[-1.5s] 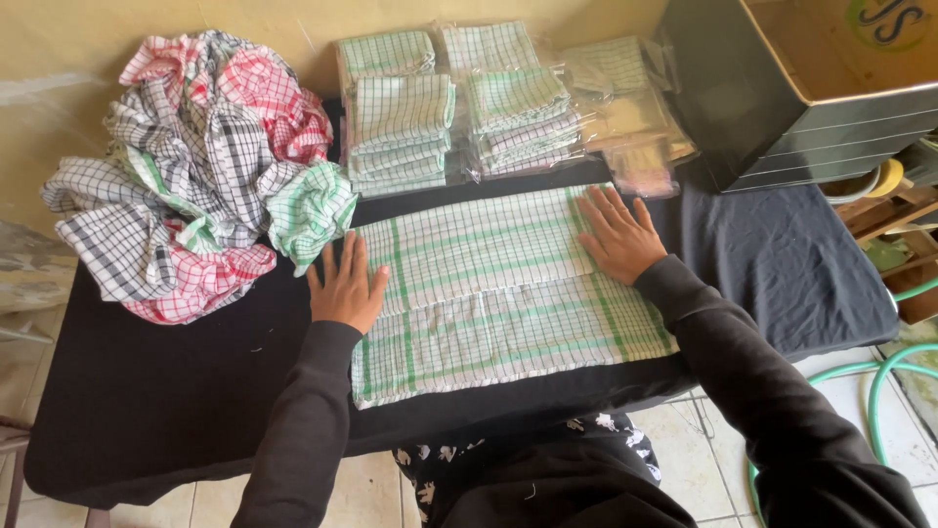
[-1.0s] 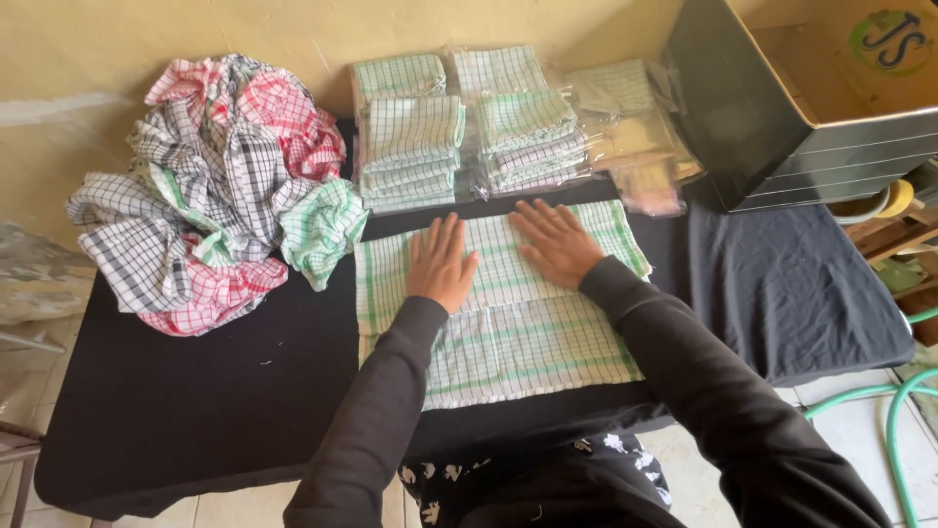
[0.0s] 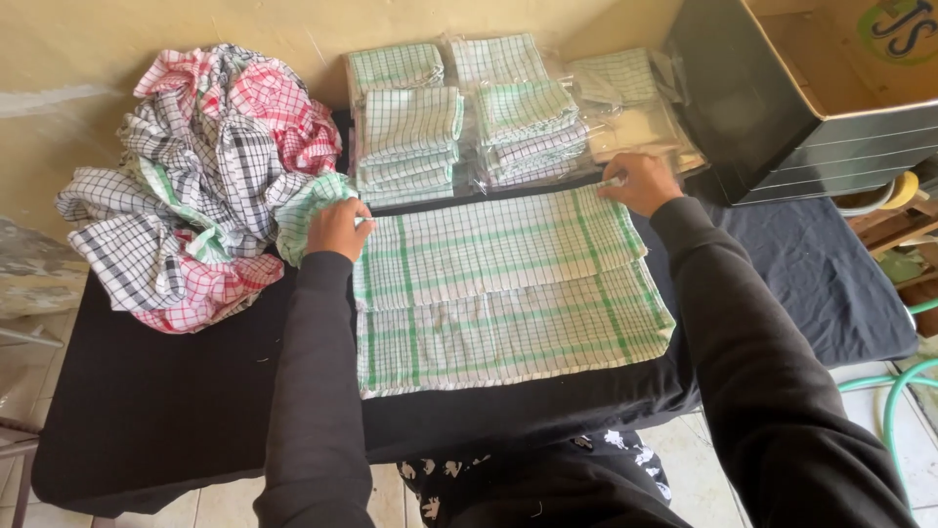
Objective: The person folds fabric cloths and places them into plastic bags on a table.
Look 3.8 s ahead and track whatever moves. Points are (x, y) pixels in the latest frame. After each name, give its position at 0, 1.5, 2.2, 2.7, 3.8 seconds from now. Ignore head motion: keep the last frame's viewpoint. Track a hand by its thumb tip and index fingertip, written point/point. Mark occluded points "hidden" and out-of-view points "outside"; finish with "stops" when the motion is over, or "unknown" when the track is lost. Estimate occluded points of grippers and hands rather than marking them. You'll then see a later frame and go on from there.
green and white checked cloth: (506, 290) (502, 292) (497, 252) (495, 244) (494, 241)
left hand: (368, 224)/(364, 215) (369, 383)/(373, 380) (380, 261)/(370, 251) (368, 240)/(366, 237) (362, 234)/(359, 231)
right hand: (602, 192)/(604, 177) (673, 347)/(671, 345) (611, 222)/(614, 211) (609, 188)/(612, 185) (611, 187)/(611, 182)

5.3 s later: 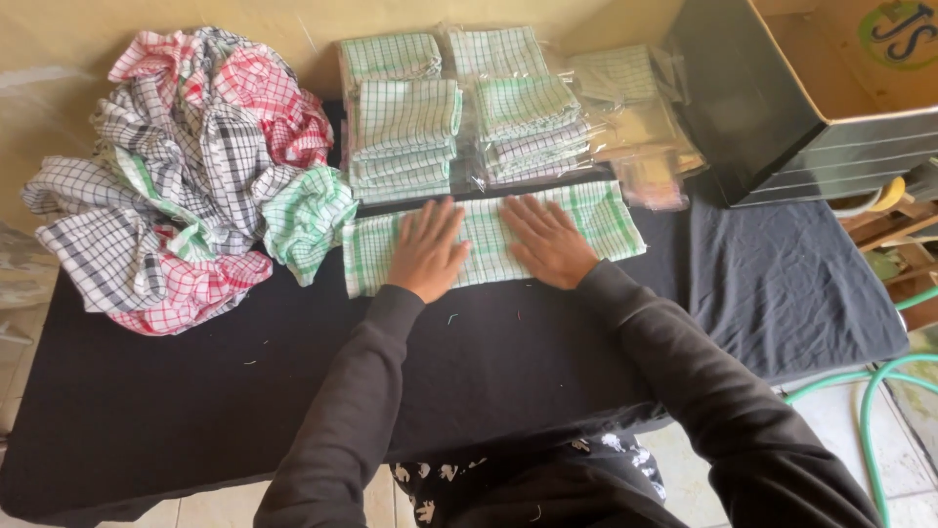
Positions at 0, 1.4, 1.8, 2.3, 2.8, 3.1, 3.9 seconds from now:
green and white checked cloth: (491, 239) (495, 239) (535, 232) (545, 219) (547, 232) (557, 233) (556, 236)
left hand: (467, 243)/(459, 211) (367, 206)/(360, 216) (485, 170)/(499, 170) (497, 264)/(498, 220) (478, 272)/(484, 245) (492, 275)/(502, 258) (516, 199)/(513, 173)
right hand: (510, 248)/(497, 207) (471, 229)/(455, 211) (491, 188)/(478, 185) (571, 181)/(580, 171) (589, 189)/(595, 180) (593, 198)/(603, 189) (600, 212)/(613, 182)

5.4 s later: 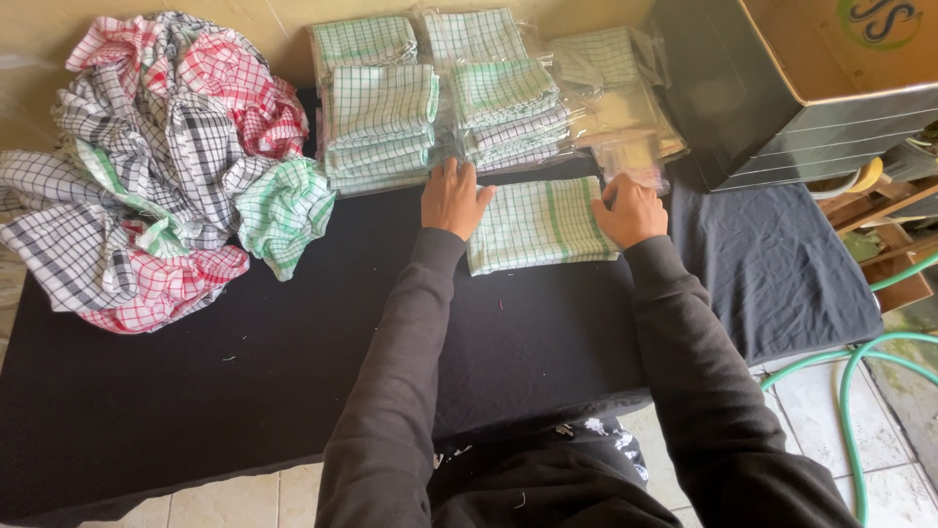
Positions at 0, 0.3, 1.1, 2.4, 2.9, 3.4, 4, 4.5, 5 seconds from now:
green and white checked cloth: (541, 224) (536, 226) (536, 226) (558, 212) (569, 216) (559, 218) (565, 222) stops
left hand: (489, 184)/(467, 186) (512, 201)/(514, 193) (486, 207)/(477, 192) (574, 216)/(539, 176) (536, 251)/(544, 230) (540, 254)/(559, 244) (553, 269)/(574, 254) (566, 294)/(575, 270) (569, 296)/(586, 265)
right hand: (596, 204)/(604, 200) (544, 214)/(532, 185) (557, 216)/(565, 176) (568, 197)/(559, 183) (586, 198)/(576, 186) (566, 220)/(586, 179) (588, 212)/(605, 175) (543, 234)/(526, 205) (557, 210)/(537, 185)

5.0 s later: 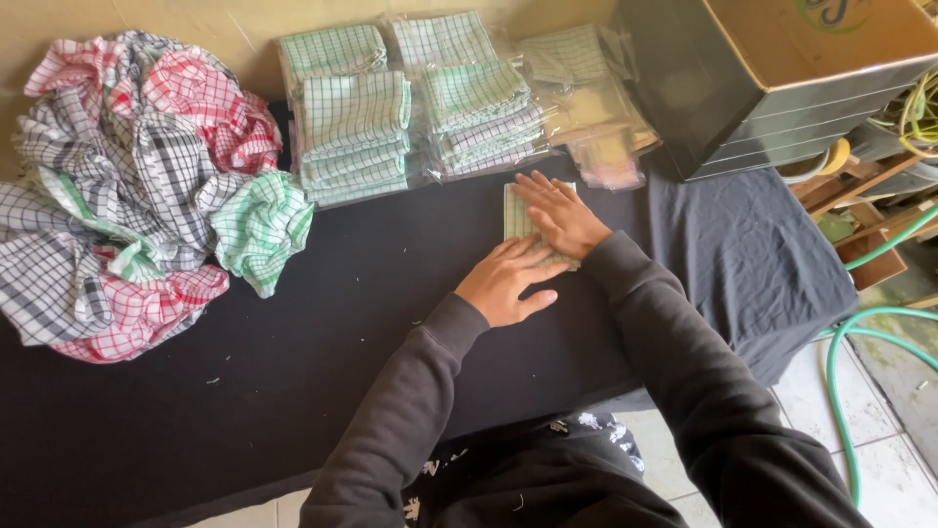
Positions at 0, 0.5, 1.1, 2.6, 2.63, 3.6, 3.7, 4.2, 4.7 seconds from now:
clear plastic bag: hidden (612, 160) (610, 160) (606, 137) (603, 141) (521, 189) (508, 205) (470, 205) (472, 201)
left hand: (553, 294)/(567, 263) (524, 255)/(532, 237) (526, 257)/(531, 241) (521, 255)/(525, 240) (521, 254)/(525, 239) (502, 236)/(483, 183) (483, 211)/(484, 195) (435, 201)/(443, 192) (434, 198)/(443, 192)
right hand: (535, 210)/(514, 186) (626, 171)/(635, 158) (645, 144)/(645, 148) (662, 109)/(660, 117) (657, 114)/(657, 122) (584, 148)/(575, 150) (573, 152)/(563, 159) (608, 193)/(632, 159) (623, 154)/(628, 151)

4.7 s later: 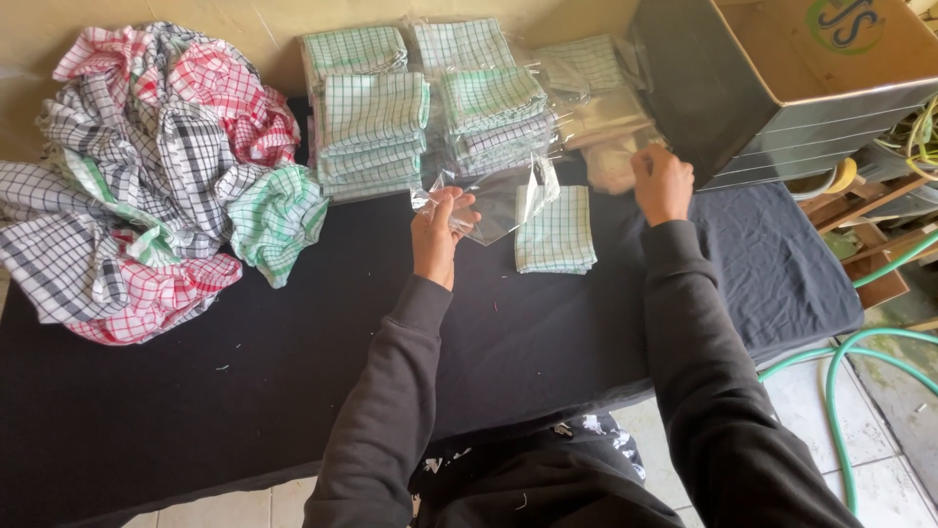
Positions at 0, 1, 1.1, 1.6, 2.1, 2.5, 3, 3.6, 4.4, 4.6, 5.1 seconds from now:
clear plastic bag: (487, 199) (484, 188) (480, 186) (470, 200) (429, 203) (435, 212) (458, 217) (469, 223) (471, 215) stops
left hand: (450, 194)/(458, 190) (430, 199)/(418, 178) (424, 188)/(421, 177) (422, 180)/(429, 170) (401, 183)/(412, 172) (418, 184)/(430, 177) (423, 189)/(450, 177) (419, 187)/(446, 176) (409, 189)/(427, 175) (402, 187)/(418, 182) (408, 186)/(418, 200)
right hand: (636, 161)/(640, 159) (530, 159)/(526, 169) (529, 157)/(524, 172) (531, 162)/(530, 181) (518, 186)/(521, 187) (503, 223)/(463, 208) (480, 230)/(462, 219) (471, 246)/(450, 220) (469, 240)/(456, 193) (471, 246)/(445, 211) (486, 235)/(452, 202)

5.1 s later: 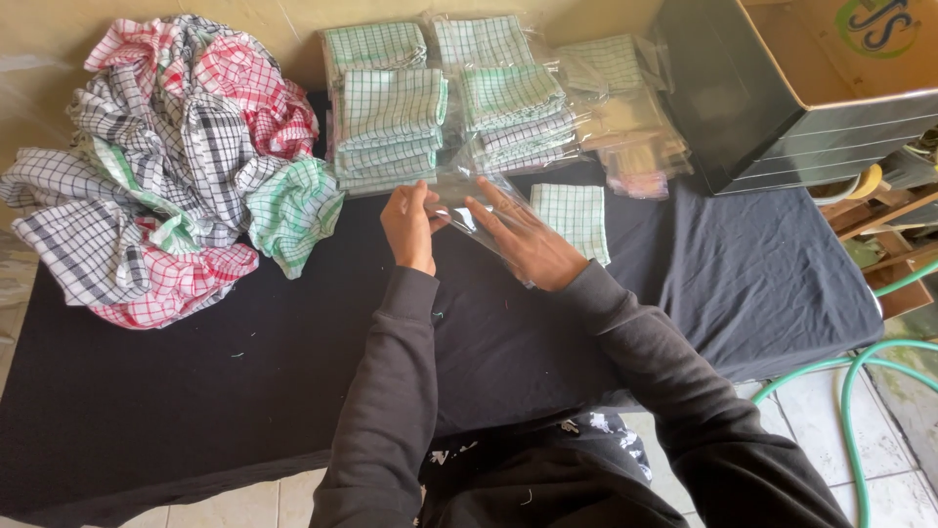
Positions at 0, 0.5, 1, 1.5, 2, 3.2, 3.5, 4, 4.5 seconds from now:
green and white checked cloth: (569, 224) (569, 224) (569, 224) (566, 230) (576, 236) (510, 257) (514, 252) (508, 248) (507, 243)
clear plastic bag: (481, 213) (495, 219) (445, 213) (449, 215) (450, 215) (459, 186) (466, 182) (466, 188) (478, 188)
left hand: (421, 184)/(431, 197) (465, 194)/(456, 159) (399, 178)/(394, 169) (401, 174)/(395, 150) (402, 177)/(396, 146) (436, 197)/(437, 146) (495, 201)/(479, 161) (484, 210)/(481, 159) (464, 215)/(481, 170)
right hand: (497, 235)/(465, 201) (491, 238)/(473, 193) (511, 219)/(491, 210) (562, 207)/(581, 189) (578, 215)/(589, 202) (499, 210)/(505, 218) (500, 205)/(504, 207) (513, 210)/(520, 190) (516, 193)/(516, 194)

